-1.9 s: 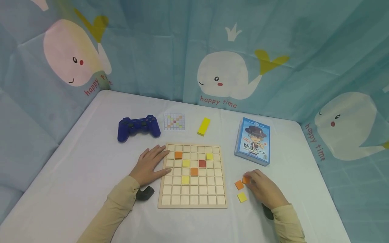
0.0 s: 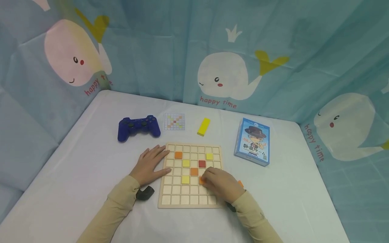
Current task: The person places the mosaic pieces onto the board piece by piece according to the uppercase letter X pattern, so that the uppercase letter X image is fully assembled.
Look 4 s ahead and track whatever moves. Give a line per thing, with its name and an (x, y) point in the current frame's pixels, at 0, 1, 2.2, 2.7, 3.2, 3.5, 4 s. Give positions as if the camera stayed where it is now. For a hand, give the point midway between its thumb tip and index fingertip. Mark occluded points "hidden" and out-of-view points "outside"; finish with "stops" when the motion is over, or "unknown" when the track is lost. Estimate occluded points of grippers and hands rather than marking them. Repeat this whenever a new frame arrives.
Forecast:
yellow square mosaic tile: hidden hidden (241, 198) (242, 196) (226, 185) (206, 183) (186, 186)
right hand: (198, 184) (199, 183) (239, 203) (240, 199) (225, 190) (205, 190) (184, 192)

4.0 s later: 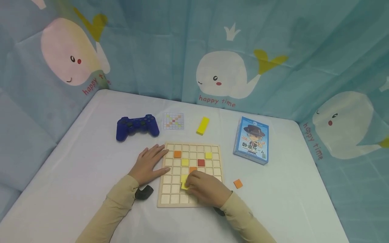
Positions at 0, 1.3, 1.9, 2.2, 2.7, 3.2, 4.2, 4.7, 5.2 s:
yellow square mosaic tile: (185, 186) (174, 189) stops
orange square mosaic tile: (238, 184) (238, 184) (238, 184) (238, 184) (238, 184) (240, 184) (214, 190) (212, 189) (211, 188)
right hand: (183, 191) (172, 192) (203, 183) (227, 184) (234, 186) (237, 187) (213, 194) (209, 194) (208, 193)

